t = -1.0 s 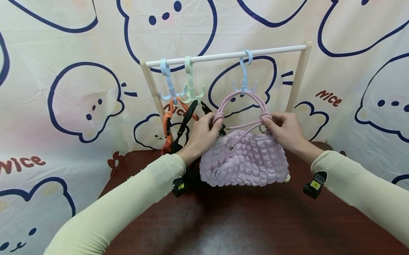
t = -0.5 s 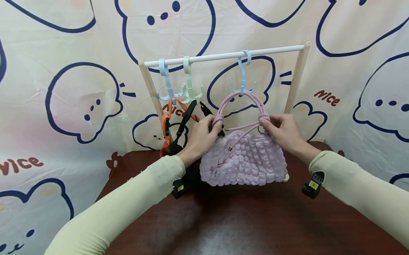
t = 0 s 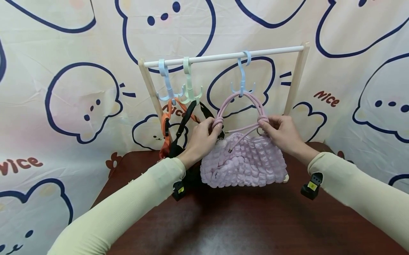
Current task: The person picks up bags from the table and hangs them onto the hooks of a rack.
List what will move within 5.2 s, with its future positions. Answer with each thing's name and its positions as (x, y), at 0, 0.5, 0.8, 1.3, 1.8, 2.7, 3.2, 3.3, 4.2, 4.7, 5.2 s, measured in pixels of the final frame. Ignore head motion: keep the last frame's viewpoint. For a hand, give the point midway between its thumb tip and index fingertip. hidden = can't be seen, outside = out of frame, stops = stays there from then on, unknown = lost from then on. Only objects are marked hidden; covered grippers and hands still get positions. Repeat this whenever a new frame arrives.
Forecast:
left hand: (216, 126) (217, 128) (218, 129) (220, 130) (222, 131) (223, 132) (224, 132) (224, 132) (223, 133) (222, 132) (220, 132)

